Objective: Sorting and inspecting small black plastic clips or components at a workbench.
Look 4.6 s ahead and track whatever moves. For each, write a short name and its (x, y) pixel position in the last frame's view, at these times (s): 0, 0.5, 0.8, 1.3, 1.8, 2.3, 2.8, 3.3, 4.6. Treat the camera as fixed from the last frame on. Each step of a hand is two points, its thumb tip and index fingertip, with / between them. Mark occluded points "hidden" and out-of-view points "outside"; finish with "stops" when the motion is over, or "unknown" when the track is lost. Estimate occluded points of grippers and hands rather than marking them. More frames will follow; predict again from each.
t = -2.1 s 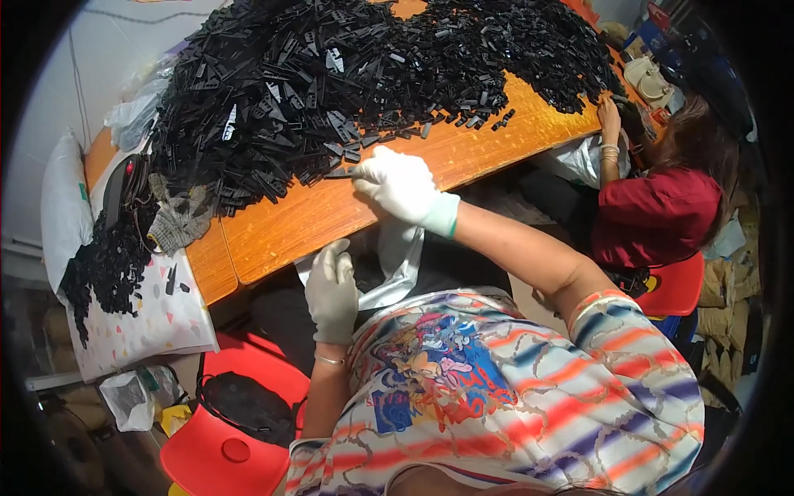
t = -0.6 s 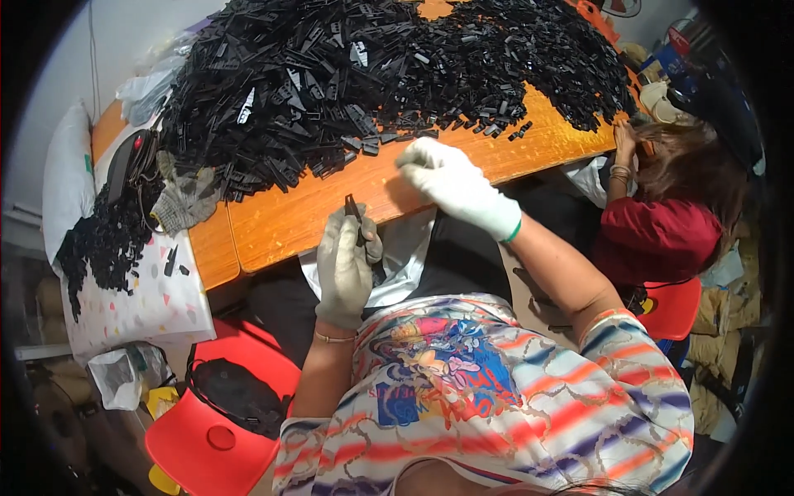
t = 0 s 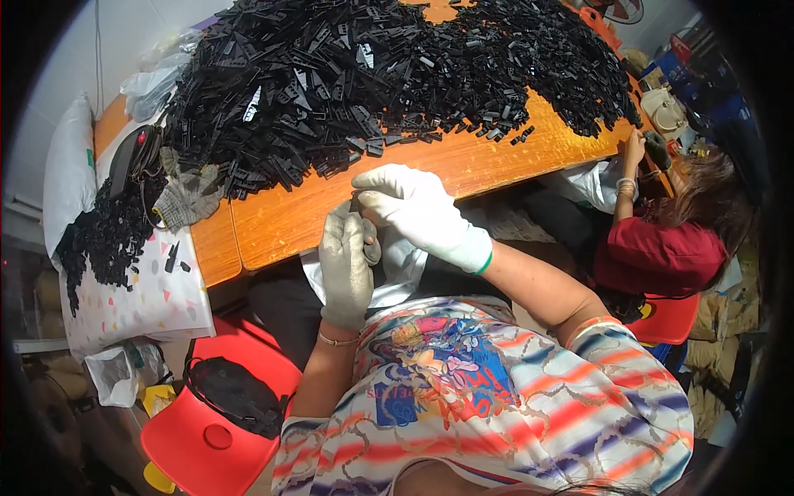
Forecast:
black tapered plastic piece: (356, 203) (364, 198) (369, 196) (377, 191) hidden hidden hidden hidden hidden
black tapered plastic piece: hidden hidden hidden hidden hidden hidden hidden (332, 183) (356, 186)
left hand: (352, 217)/(362, 203) (357, 218)/(367, 218) (357, 191)/(372, 209) (371, 196)/(383, 201) (367, 249)/(376, 248) (344, 234)/(345, 218) (322, 155)/(320, 147) (359, 181)/(340, 166) (352, 194)/(361, 185)
right hand: (367, 196)/(361, 183) (368, 218)/(369, 204) (372, 199)/(379, 191) (396, 175)/(386, 171) (372, 227)/(375, 228) (431, 140)/(429, 132) (442, 150)/(444, 148) (398, 153)/(393, 160) (369, 173)/(361, 166)

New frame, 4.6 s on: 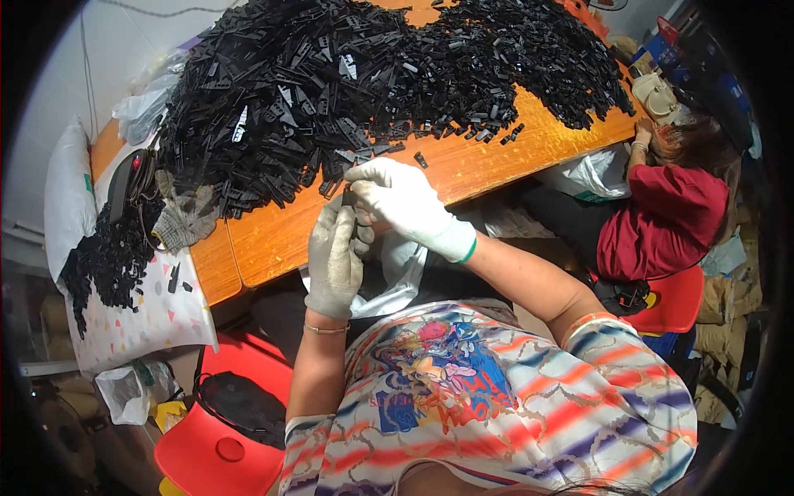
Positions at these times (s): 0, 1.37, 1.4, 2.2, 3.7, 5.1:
black tapered plastic piece: (347, 198) hidden hidden (366, 198) (373, 212) hidden
left hand: (343, 207)/(352, 197) (353, 207)/(364, 209) (355, 204)/(365, 207) (358, 200)/(370, 210) (366, 216)/(389, 222) (336, 205)/(330, 193)
right hand: (359, 185)/(351, 179) (369, 214)/(373, 208) (370, 211)/(374, 206) (370, 203)/(375, 197) (374, 196)/(372, 203) (374, 189)/(379, 184)

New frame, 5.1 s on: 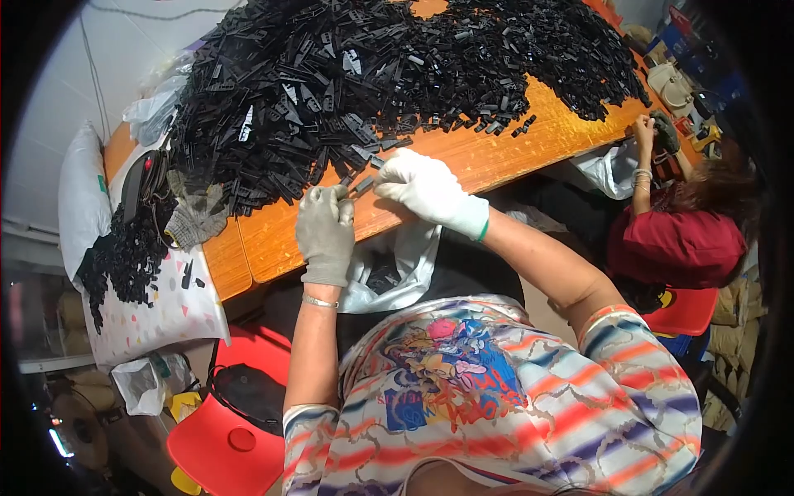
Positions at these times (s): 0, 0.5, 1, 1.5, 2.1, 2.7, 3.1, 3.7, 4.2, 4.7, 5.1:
black tapered plastic piece: (360, 187) (343, 195) (331, 194) (334, 196) (338, 198) hidden hidden (349, 206) hidden hidden hidden
left hand: (344, 202)/(338, 190) (336, 195)/(345, 186) (334, 196)/(340, 181) (330, 202)/(345, 193) (340, 207)/(344, 194) (344, 212)/(349, 201) (342, 197)/(358, 215) (346, 216)/(360, 222) (360, 259)/(365, 249) (352, 232)/(346, 217) (351, 185)/(342, 173)
right hand: (380, 186)/(386, 180) (360, 204)/(360, 208) (359, 200)/(357, 203) (351, 183)/(348, 176) (350, 197)/(347, 184) (352, 209)/(350, 194) (357, 205)/(361, 198) (368, 191)/(358, 197) (375, 225)/(377, 223) (405, 145)/(405, 135) (416, 152)/(425, 150)

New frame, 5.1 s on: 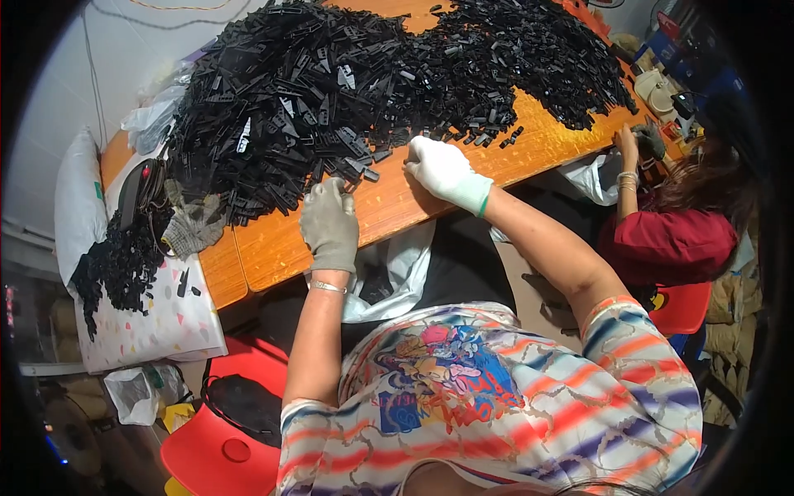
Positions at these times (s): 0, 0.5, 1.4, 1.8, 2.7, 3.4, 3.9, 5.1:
black tapered plastic piece: (338, 199) (338, 205) (343, 203) (350, 213) (368, 238) hidden hidden hidden
left hand: (345, 197)/(336, 185) (330, 211)/(349, 200) (345, 217)/(349, 210) (344, 216)/(355, 216) (357, 229)/(373, 236) (349, 250)/(344, 230) (364, 193)/(362, 186) (351, 207)/(357, 199)
right hand: (408, 165)/(417, 162) (361, 185)/(363, 184) (349, 205)/(347, 197) (359, 223)/(363, 214) (356, 214)/(361, 222) (387, 149)/(382, 147) (396, 163)/(396, 161) (380, 186)/(378, 183)

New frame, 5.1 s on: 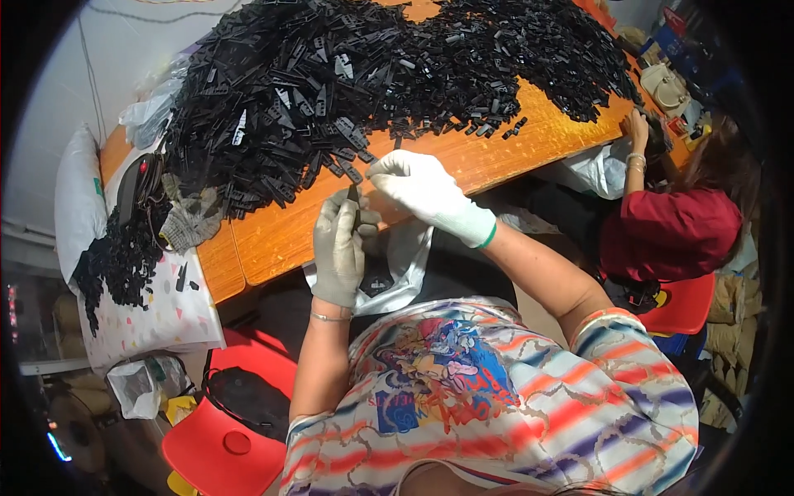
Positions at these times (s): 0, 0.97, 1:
right hand: (377, 178)/(376, 175) (364, 199)/(358, 182) (365, 196)/(359, 180)

